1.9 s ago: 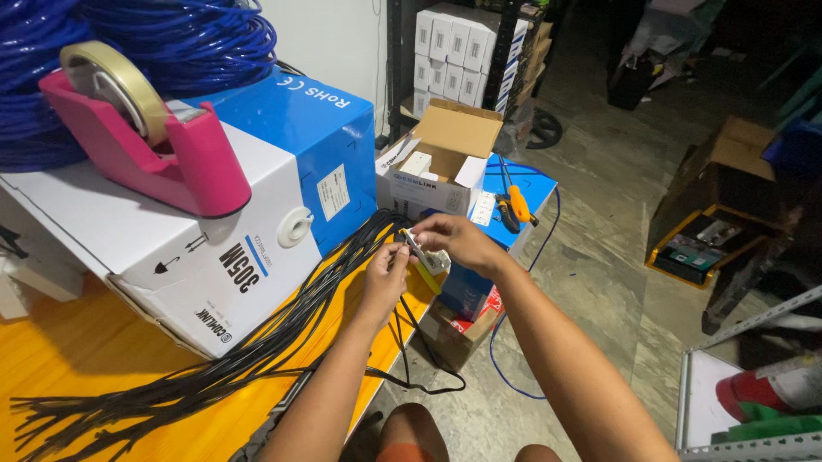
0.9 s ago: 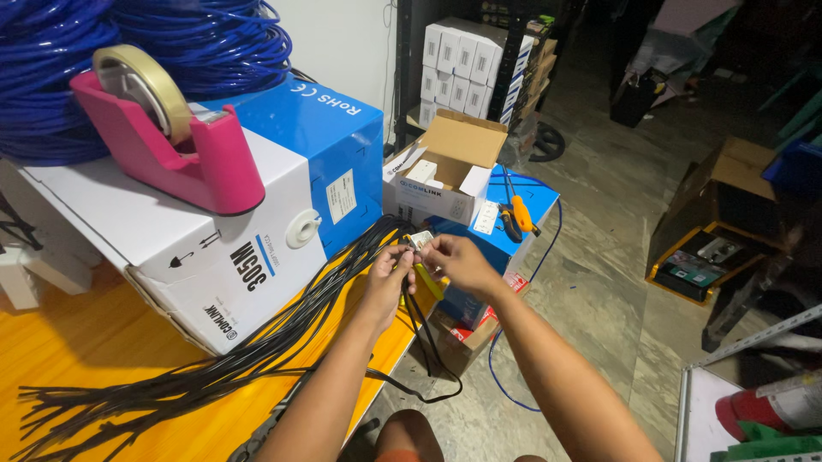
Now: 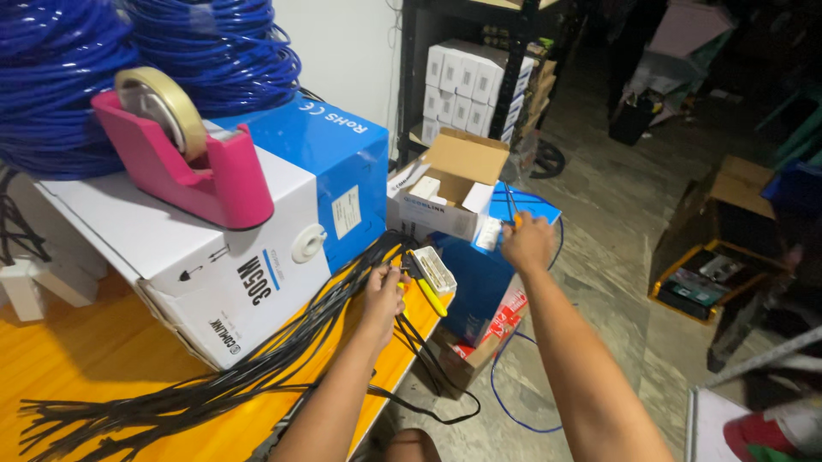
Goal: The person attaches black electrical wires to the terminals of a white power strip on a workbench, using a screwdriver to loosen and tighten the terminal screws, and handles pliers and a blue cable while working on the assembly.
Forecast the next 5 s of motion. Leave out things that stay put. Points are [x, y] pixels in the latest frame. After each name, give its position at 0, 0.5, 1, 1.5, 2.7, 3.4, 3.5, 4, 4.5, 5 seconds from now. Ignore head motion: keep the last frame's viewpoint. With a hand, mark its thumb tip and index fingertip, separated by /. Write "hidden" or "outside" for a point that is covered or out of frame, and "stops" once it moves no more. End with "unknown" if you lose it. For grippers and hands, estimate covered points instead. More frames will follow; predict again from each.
orange-handled screwdriver: [515, 216] [556, 197] [553, 214] [508, 244] [496, 243] stops
left hand: [397, 271]/[399, 272] [412, 281]/[410, 274] [420, 260]/[406, 266] [428, 267]/[412, 267] [425, 263]/[410, 257] [410, 248]/[410, 252] stops
right hand: [506, 228]/[521, 213] [569, 193]/[589, 183] [561, 203]/[586, 186] [516, 234]/[538, 216] [504, 232]/[528, 206] [513, 235]/[539, 211] [509, 235]/[534, 212] stops

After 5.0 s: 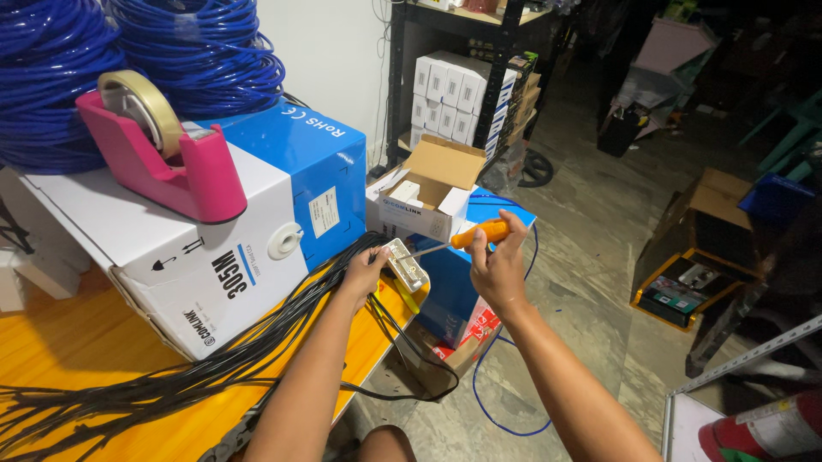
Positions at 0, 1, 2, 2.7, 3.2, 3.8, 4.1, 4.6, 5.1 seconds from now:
orange-handled screwdriver: [457, 241] [429, 242] [414, 230] [416, 235] stops
right hand: [477, 233]/[500, 213] [434, 224]/[449, 220] [408, 228]/[413, 194] [412, 217]/[431, 202] [416, 212]/[435, 193] [419, 217]/[438, 199] stops

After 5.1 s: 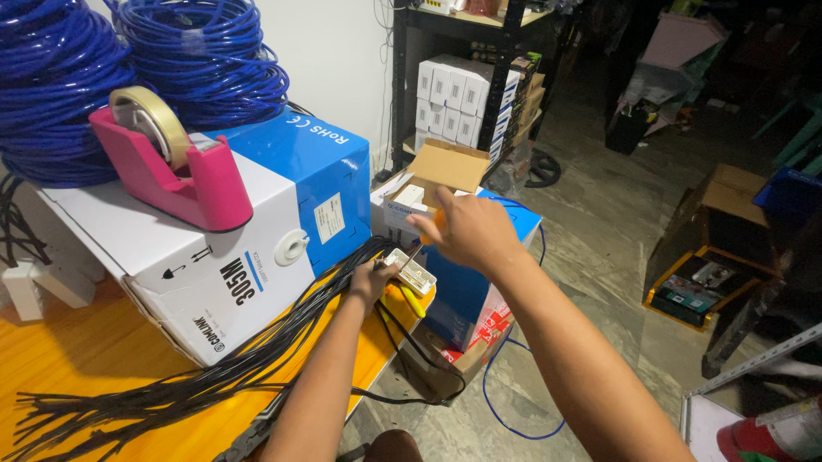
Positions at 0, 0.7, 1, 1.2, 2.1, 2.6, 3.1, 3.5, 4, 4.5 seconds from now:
orange-handled screwdriver: [425, 239] [428, 237] [437, 233] [438, 232] [482, 199] [503, 236] [479, 230] stops
white power strip: [411, 272] [411, 273] [400, 278] [392, 288] stops
left hand: [400, 264]/[399, 265] [397, 261]/[395, 265] [389, 261]/[387, 265] [388, 266]/[380, 263] [391, 259]/[392, 257] [397, 262]/[400, 255] [410, 264]/[409, 259] [415, 270]/[407, 254] [432, 283]/[424, 260] [431, 283]/[424, 260]
right hand: [416, 219]/[440, 204] [429, 235]/[431, 195] [441, 230]/[446, 185] [444, 228]/[451, 181] [488, 189]/[507, 172] [498, 234]/[516, 233] [462, 254]/[471, 239] [421, 267]/[422, 261] [437, 277]/[443, 278] [439, 274]/[445, 272]

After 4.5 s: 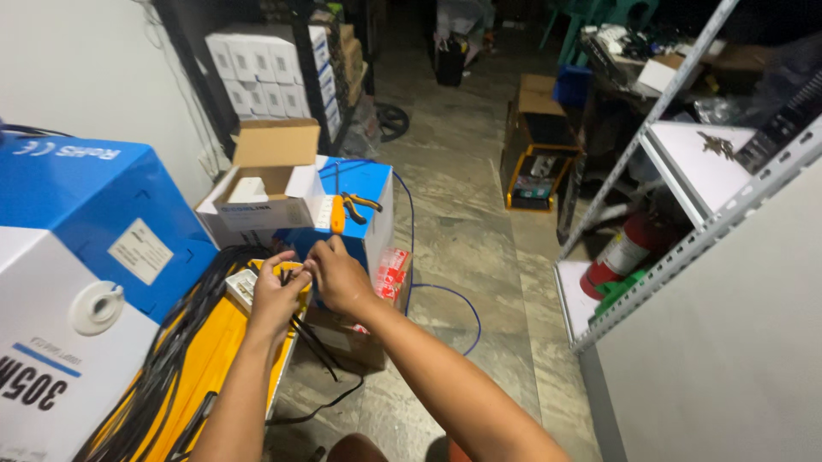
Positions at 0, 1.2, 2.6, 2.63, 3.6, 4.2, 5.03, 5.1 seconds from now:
black electrical wire: [319, 349] [329, 337] [322, 336] [323, 336] [344, 329] [335, 335] [326, 331] [325, 331]
left hand: [309, 275]/[293, 255] [310, 262]/[312, 248] [323, 257]/[326, 251] [323, 257]/[326, 252] [331, 257]/[338, 256] [323, 257]/[328, 259] stops
right hand: [308, 264]/[313, 259] [322, 246]/[325, 243] [328, 248]/[326, 244] [329, 248]/[327, 244] [333, 257]/[334, 255] [332, 268]/[334, 261] [321, 264]/[325, 254] [322, 266]/[324, 257]

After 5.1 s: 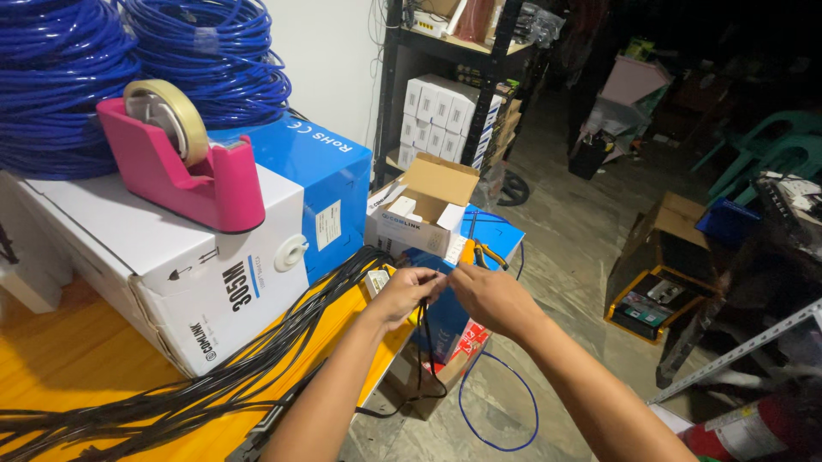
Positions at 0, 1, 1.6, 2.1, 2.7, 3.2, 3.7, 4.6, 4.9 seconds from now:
black electrical wire: [428, 349] [425, 346] [421, 349] [436, 344] [423, 347] [414, 349] [411, 348] [416, 285] [410, 353]
left hand: [443, 281]/[447, 285] [450, 284]/[455, 279] [455, 291]/[456, 287] [452, 281]/[457, 275] [445, 271]/[448, 278] [435, 278]/[435, 287] [424, 274]/[425, 281] [419, 281]/[418, 283] [416, 281]/[415, 284]
right hand: [453, 291]/[458, 285] [465, 286]/[462, 292] [458, 277]/[464, 283] [468, 279]/[471, 280] [458, 274]/[459, 288] [446, 276]/[448, 286] [437, 266]/[439, 273] [460, 318]/[460, 320] [464, 345]/[464, 346]

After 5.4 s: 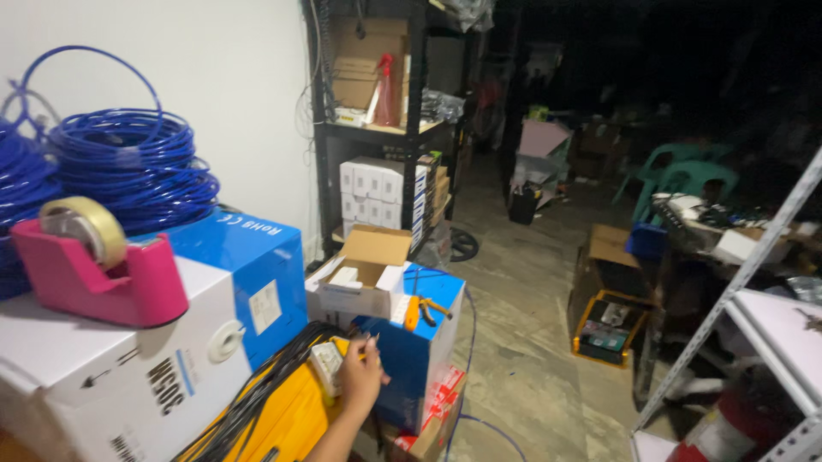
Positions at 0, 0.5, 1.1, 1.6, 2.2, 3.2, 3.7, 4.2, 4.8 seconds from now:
white power strip: [326, 366] [326, 366] [326, 366] [326, 366] [326, 366] [326, 366] [326, 366] [335, 356] [345, 345]
black electrical wire: [378, 430] [378, 402] [386, 416] [391, 415] [391, 418] [386, 427] [385, 339] [346, 394] [332, 417]
left hand: [374, 341]/[376, 347] [387, 300]/[389, 310] [389, 328]/[394, 337] [395, 332]/[398, 336] [397, 334]/[398, 333] [402, 336]/[401, 338] [398, 332]/[398, 336] [343, 318]/[353, 317] [314, 333]/[315, 327]
right hand: [451, 421]/[453, 421] [452, 430]/[458, 430] [401, 324]/[401, 319] [401, 325]/[408, 336] [399, 324]/[403, 331] [406, 321]/[405, 320] [412, 308]/[408, 315] [359, 379]/[327, 362] [366, 349]/[351, 325]

